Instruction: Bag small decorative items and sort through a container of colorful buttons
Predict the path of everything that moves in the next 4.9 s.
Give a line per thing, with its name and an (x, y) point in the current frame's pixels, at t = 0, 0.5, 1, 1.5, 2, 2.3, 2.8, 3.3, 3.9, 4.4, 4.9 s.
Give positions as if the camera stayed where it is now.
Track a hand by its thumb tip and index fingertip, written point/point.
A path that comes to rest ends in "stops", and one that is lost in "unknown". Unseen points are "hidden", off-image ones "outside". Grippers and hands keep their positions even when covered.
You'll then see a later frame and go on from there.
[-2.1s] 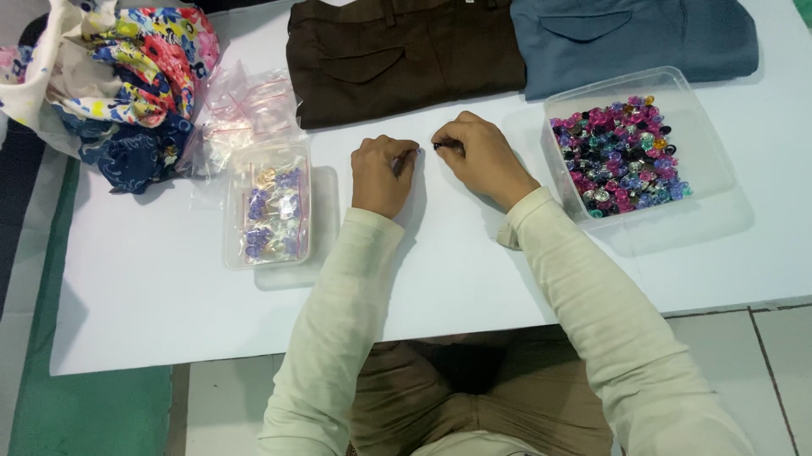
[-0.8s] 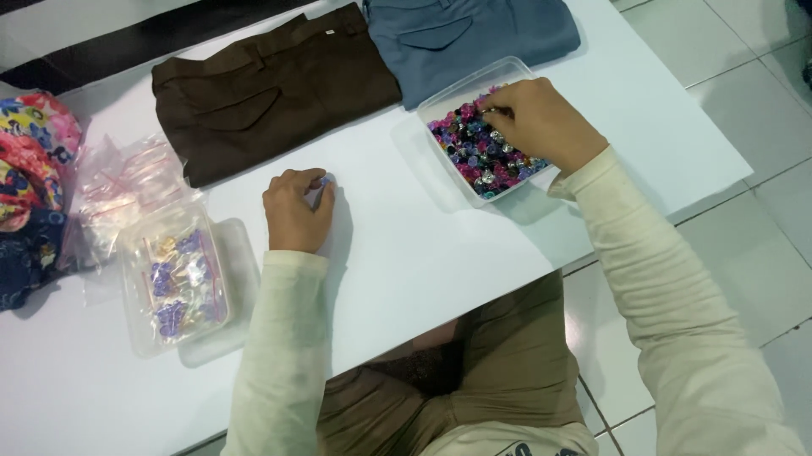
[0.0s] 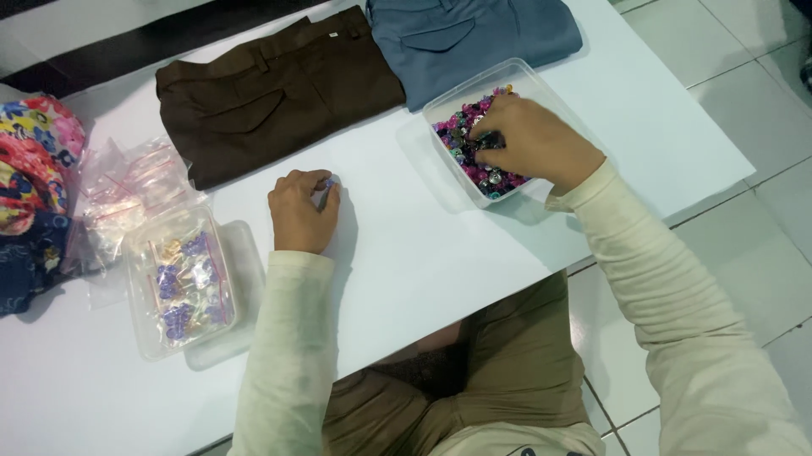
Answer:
small purple button: (332, 180) (331, 180) (330, 181) hidden hidden hidden hidden (477, 134) (373, 158) (308, 179) (311, 175)
left hand: (332, 188)/(328, 178) (333, 188)/(331, 178) (332, 190)/(327, 180) (327, 189)/(331, 182) (479, 153)/(478, 133) (499, 117)/(506, 119) (460, 152)/(468, 137) (486, 127)/(506, 106) (369, 164)/(380, 140) (316, 187)/(312, 159) (305, 182)/(308, 172)
right hand: (479, 155)/(473, 138) (504, 125)/(502, 113) (504, 124)/(499, 113) (499, 113)/(495, 108) (531, 131)/(516, 117) (539, 126)/(524, 103) (537, 124)/(534, 140) (518, 123)/(512, 110) (424, 165)/(412, 161) (323, 180)/(314, 173) (334, 173)/(323, 166)

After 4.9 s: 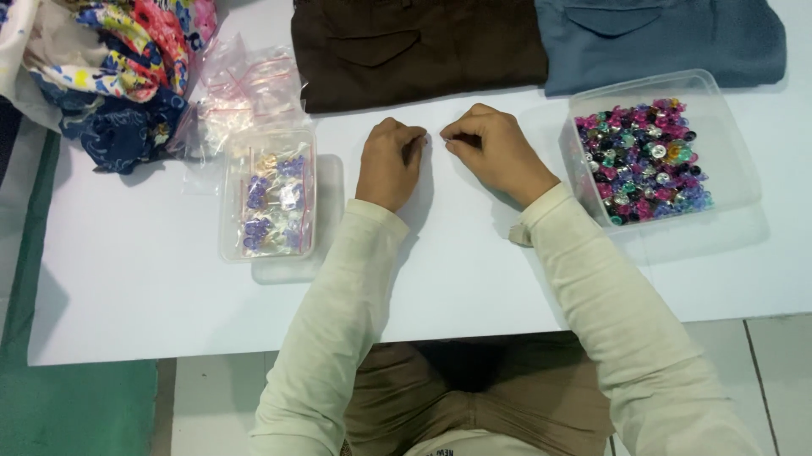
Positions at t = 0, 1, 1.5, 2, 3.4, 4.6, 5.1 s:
left hand: (415, 143)/(421, 133) (414, 140)/(418, 136) (419, 138)/(416, 127) (463, 156)/(476, 142) (640, 160)/(646, 155) (591, 154)/(605, 153) (589, 152)/(604, 155)
right hand: (450, 144)/(442, 133) (451, 140)/(446, 131) (451, 139)/(443, 116) (542, 188)/(534, 187) (705, 156)/(680, 148) (690, 155)/(671, 153) (687, 164)/(675, 175)

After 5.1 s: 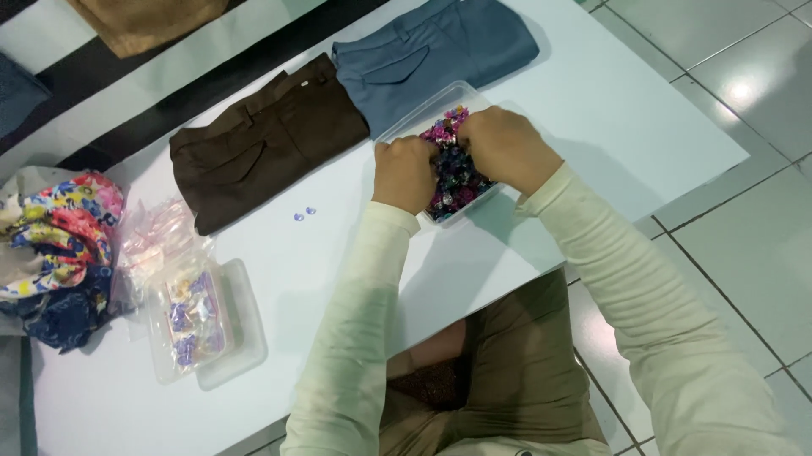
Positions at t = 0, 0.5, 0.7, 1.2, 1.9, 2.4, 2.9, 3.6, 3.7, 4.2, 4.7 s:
left hand: (422, 167)/(435, 163) (419, 153)/(429, 145) (425, 144)/(432, 132) (429, 148)/(434, 130) (432, 170)/(439, 171) (420, 161)/(426, 146) (419, 163)/(420, 148) (408, 156)/(404, 146) (407, 155)/(404, 146) (390, 161)/(383, 152) (291, 229)/(280, 225)
right hand: (483, 146)/(479, 158) (464, 147)/(458, 153) (453, 135)/(447, 139) (452, 128)/(444, 125) (472, 148)/(461, 152) (455, 142)/(438, 124) (450, 176)/(435, 160) (434, 143)/(414, 122) (436, 141)/(416, 117) (435, 120)/(436, 121) (368, 181)/(362, 169)

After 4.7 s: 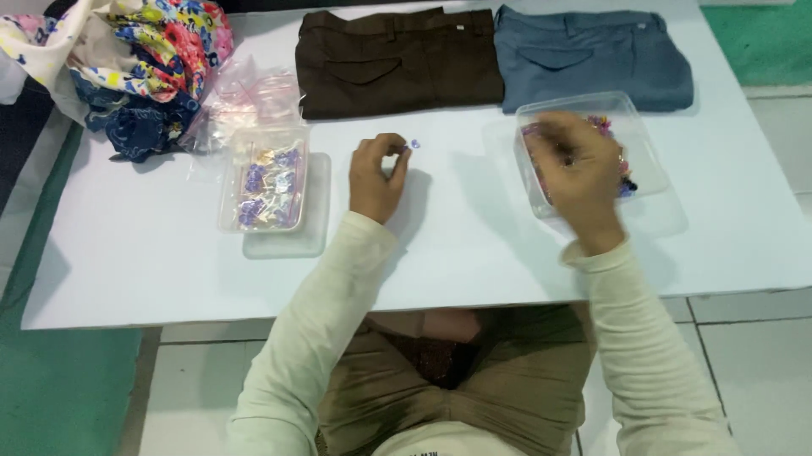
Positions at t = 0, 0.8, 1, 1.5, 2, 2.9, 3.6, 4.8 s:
left hand: (407, 151)/(403, 142) (400, 159)/(403, 146) (399, 157)/(403, 149) (388, 152)/(392, 144) (396, 159)/(390, 147) (558, 187)/(572, 175) (545, 149)/(547, 145) (571, 139)/(577, 134)
right hand: (532, 137)/(534, 123) (420, 154)/(415, 140) (421, 154)/(415, 143) (428, 143)/(419, 134) (430, 154)/(428, 141) (610, 210)/(608, 198) (613, 233)/(604, 194) (604, 139)/(589, 124)

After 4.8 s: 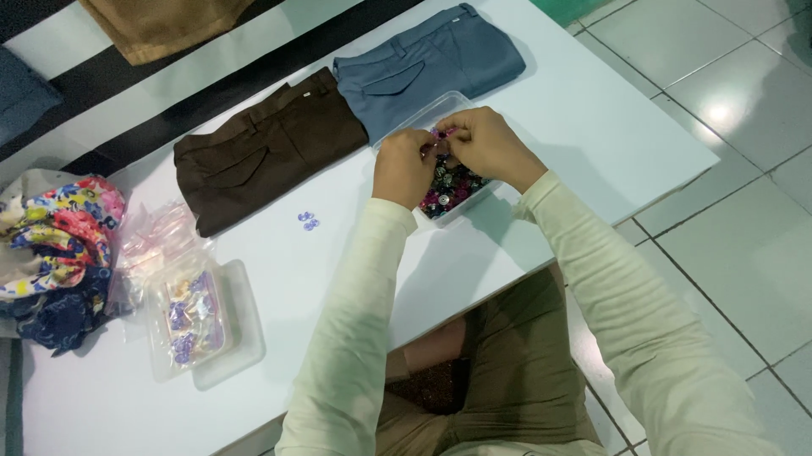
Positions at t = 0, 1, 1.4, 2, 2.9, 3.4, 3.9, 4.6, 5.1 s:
left hand: (432, 151)/(435, 144) (414, 150)/(416, 141) (304, 229)/(305, 222) (304, 237)/(303, 232) (295, 244)/(296, 231) (293, 243)/(287, 231) (301, 249)/(296, 242) (327, 268)/(326, 252) (428, 190)/(429, 182)
right hand: (453, 142)/(436, 134) (445, 130)/(448, 129) (352, 187)/(333, 181) (309, 229)/(305, 225) (315, 223)/(307, 220) (321, 225)/(310, 210) (321, 232)/(314, 215) (365, 285)/(365, 277) (443, 149)/(426, 155)

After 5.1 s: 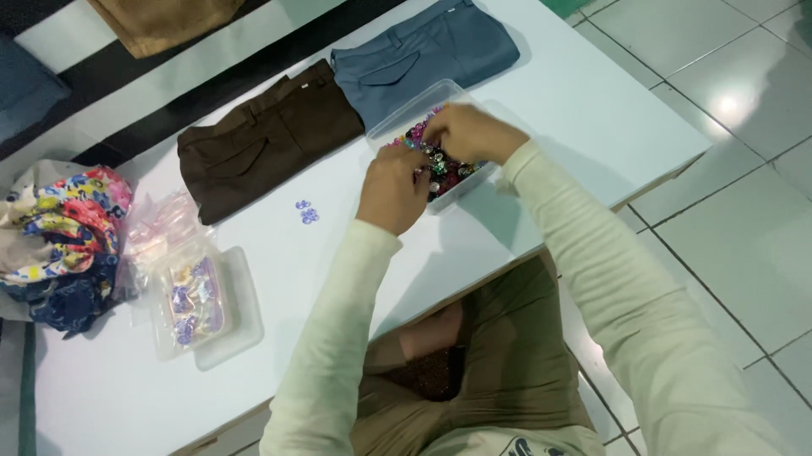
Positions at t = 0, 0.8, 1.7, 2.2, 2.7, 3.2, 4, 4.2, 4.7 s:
left hand: (425, 174)/(426, 166) (415, 161)/(426, 167) (453, 139)/(463, 124) (443, 127)/(448, 129) (430, 131)/(439, 131) (417, 134)/(435, 122) (418, 157)/(426, 154) (424, 139)/(439, 129) (409, 149)/(420, 132)
right hand: (439, 133)/(424, 140) (481, 129)/(460, 130) (498, 108)/(477, 86) (501, 110)/(478, 92) (497, 113)/(476, 99) (439, 163)/(445, 150) (459, 139)/(446, 143) (441, 125)/(433, 122) (439, 119)/(431, 112)

